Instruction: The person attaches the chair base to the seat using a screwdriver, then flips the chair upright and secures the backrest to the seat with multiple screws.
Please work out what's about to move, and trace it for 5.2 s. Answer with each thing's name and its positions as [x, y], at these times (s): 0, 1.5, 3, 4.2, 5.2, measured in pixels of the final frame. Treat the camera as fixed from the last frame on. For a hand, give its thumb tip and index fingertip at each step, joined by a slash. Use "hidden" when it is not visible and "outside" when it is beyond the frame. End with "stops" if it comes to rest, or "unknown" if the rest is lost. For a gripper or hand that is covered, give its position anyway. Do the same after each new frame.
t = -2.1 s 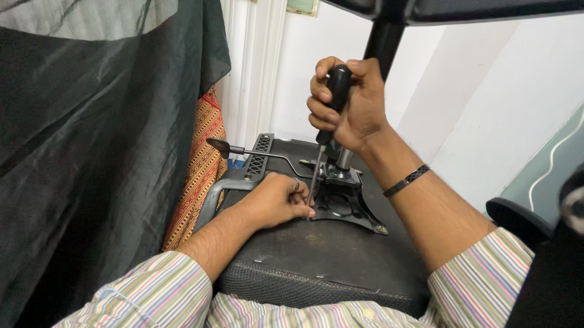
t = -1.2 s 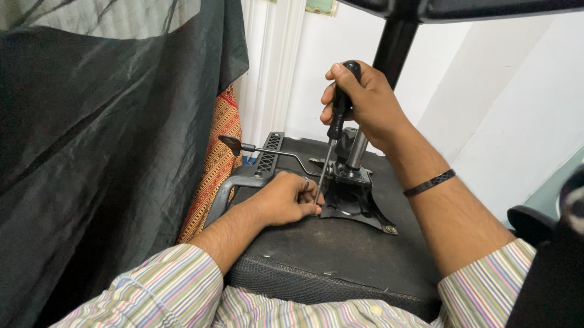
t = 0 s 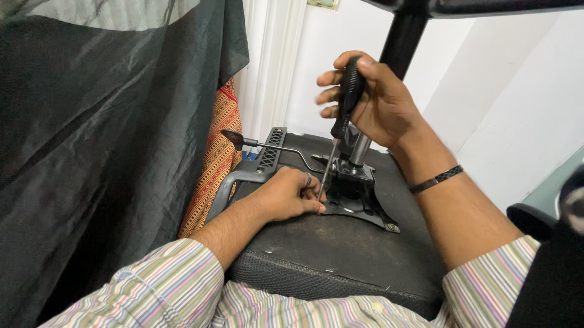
right hand: [363, 60]/[339, 65] [358, 57]/[353, 65] [319, 101]/[308, 70] [356, 54]/[344, 51] [332, 69]/[341, 54]

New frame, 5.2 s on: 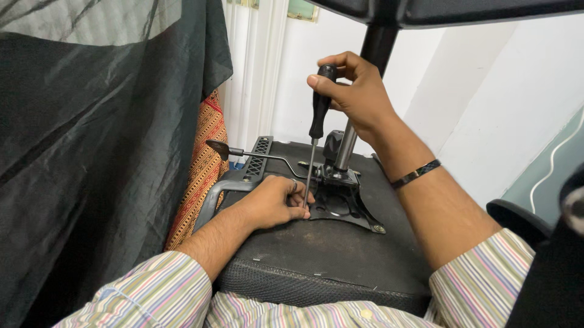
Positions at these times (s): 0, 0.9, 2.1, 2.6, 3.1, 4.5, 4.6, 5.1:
left hand: [307, 215]/[310, 204] [304, 214]/[305, 208] [304, 215]/[304, 208] [306, 215]/[296, 209] [304, 215]/[305, 205] [304, 215]/[302, 211] [303, 215]/[302, 211] [307, 213]/[309, 198]
right hand: [310, 80]/[318, 66] [308, 88]/[326, 72] [317, 59]/[319, 84] [331, 64]/[325, 77] [339, 37]/[324, 58] [323, 60]/[325, 78] [323, 64]/[322, 79] [328, 66]/[330, 77]

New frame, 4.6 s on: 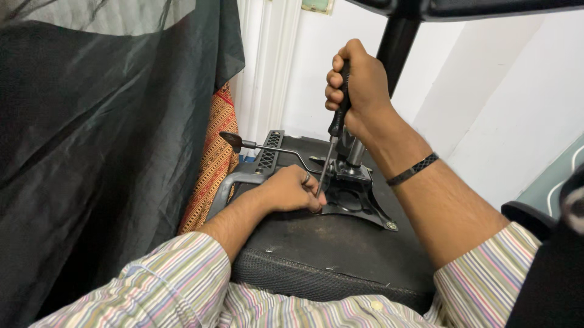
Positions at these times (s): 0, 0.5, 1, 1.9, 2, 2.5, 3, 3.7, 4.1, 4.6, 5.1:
left hand: [315, 208]/[314, 204] [320, 206]/[322, 191] [316, 205]/[317, 197] [318, 209]/[318, 197] [319, 210]/[317, 200] [318, 203]/[318, 199] [313, 200]/[317, 194] [314, 200]/[317, 194] [311, 200]/[316, 195] [318, 203]/[318, 197] [309, 201]/[319, 190]
right hand: [344, 53]/[342, 69] [349, 56]/[350, 67] [335, 50]/[338, 69] [330, 78]/[324, 61] [328, 81]/[324, 68] [308, 83]/[306, 47] [324, 97]/[320, 80] [321, 92]/[331, 75] [318, 90]/[317, 72] [318, 96]/[312, 70] [335, 109]/[335, 88]

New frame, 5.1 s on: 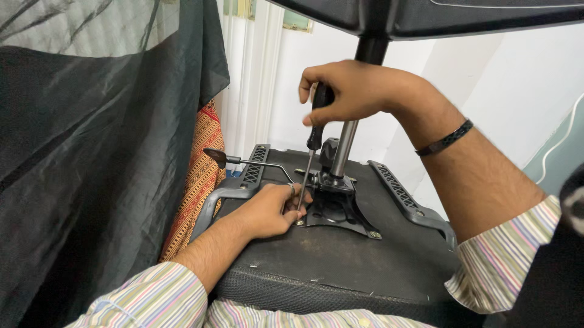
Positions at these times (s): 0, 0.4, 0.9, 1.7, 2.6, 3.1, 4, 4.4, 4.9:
left hand: [296, 213]/[306, 203] [298, 214]/[306, 204] [297, 214]/[304, 209] [298, 215]/[306, 206] [305, 223]/[307, 207] [305, 206]/[307, 205] [303, 220]/[305, 210] stops
right hand: [314, 123]/[314, 103] [309, 118]/[311, 104] [302, 121]/[316, 104] [312, 119]/[320, 101] [304, 93]/[308, 82] [313, 82]/[312, 75] [298, 99]/[301, 72] [301, 105]/[296, 74] [303, 101]/[300, 74]

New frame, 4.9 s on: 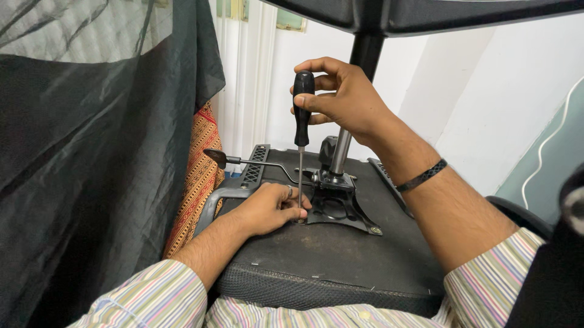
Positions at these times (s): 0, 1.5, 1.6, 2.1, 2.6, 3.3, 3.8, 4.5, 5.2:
black-handled screwdriver: [301, 142] [308, 142] [306, 143] [313, 141] [309, 143] [315, 141] [315, 145] [313, 142] [316, 148]
right hand: [299, 100]/[296, 73] [298, 100]/[294, 77] [303, 104]/[294, 76] [323, 102]/[308, 77] [307, 109]/[297, 81] [310, 54]/[321, 87] [316, 63]/[324, 88] [313, 61]/[310, 81] [329, 69]/[322, 97]

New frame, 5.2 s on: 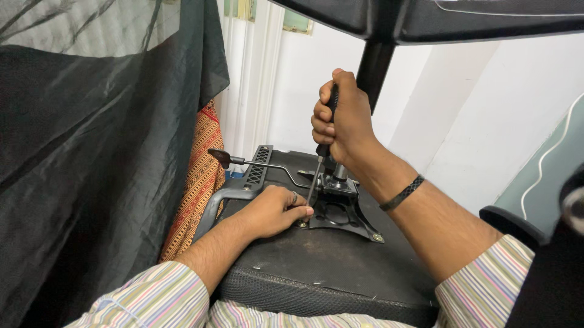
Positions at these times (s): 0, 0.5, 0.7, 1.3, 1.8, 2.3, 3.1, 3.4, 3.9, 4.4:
black-handled screwdriver: [322, 151] [319, 152] [312, 152] [312, 152] [315, 155] [415, 144] [468, 266] [475, 237] [444, 252] hidden
black office chair seat with star base: [335, 201] [335, 201] [335, 201] [335, 201] [335, 201] [335, 201] [327, 192] [323, 188] [317, 182] [305, 176]
small brass screw: [303, 224] [304, 224] [306, 224] [305, 224] [303, 224] [293, 214] [293, 214] [293, 214] [293, 214] hidden
left hand: [310, 211]/[301, 214] [310, 210]/[307, 213] [310, 211]/[307, 213] [310, 212]/[302, 216] [311, 213]/[298, 215] [285, 193]/[280, 189] [233, 174]/[215, 196] [234, 166]/[211, 191] [239, 160]/[227, 184] [224, 194]/[216, 201]
right hand: [338, 73]/[330, 100] [322, 70]/[326, 100] [312, 76]/[313, 102] [309, 75]/[318, 102] [319, 71]/[313, 113] [381, 107]/[375, 121] [421, 209]/[423, 233] [415, 207]/[410, 225] [397, 192]/[396, 216] [356, 184]/[359, 201]

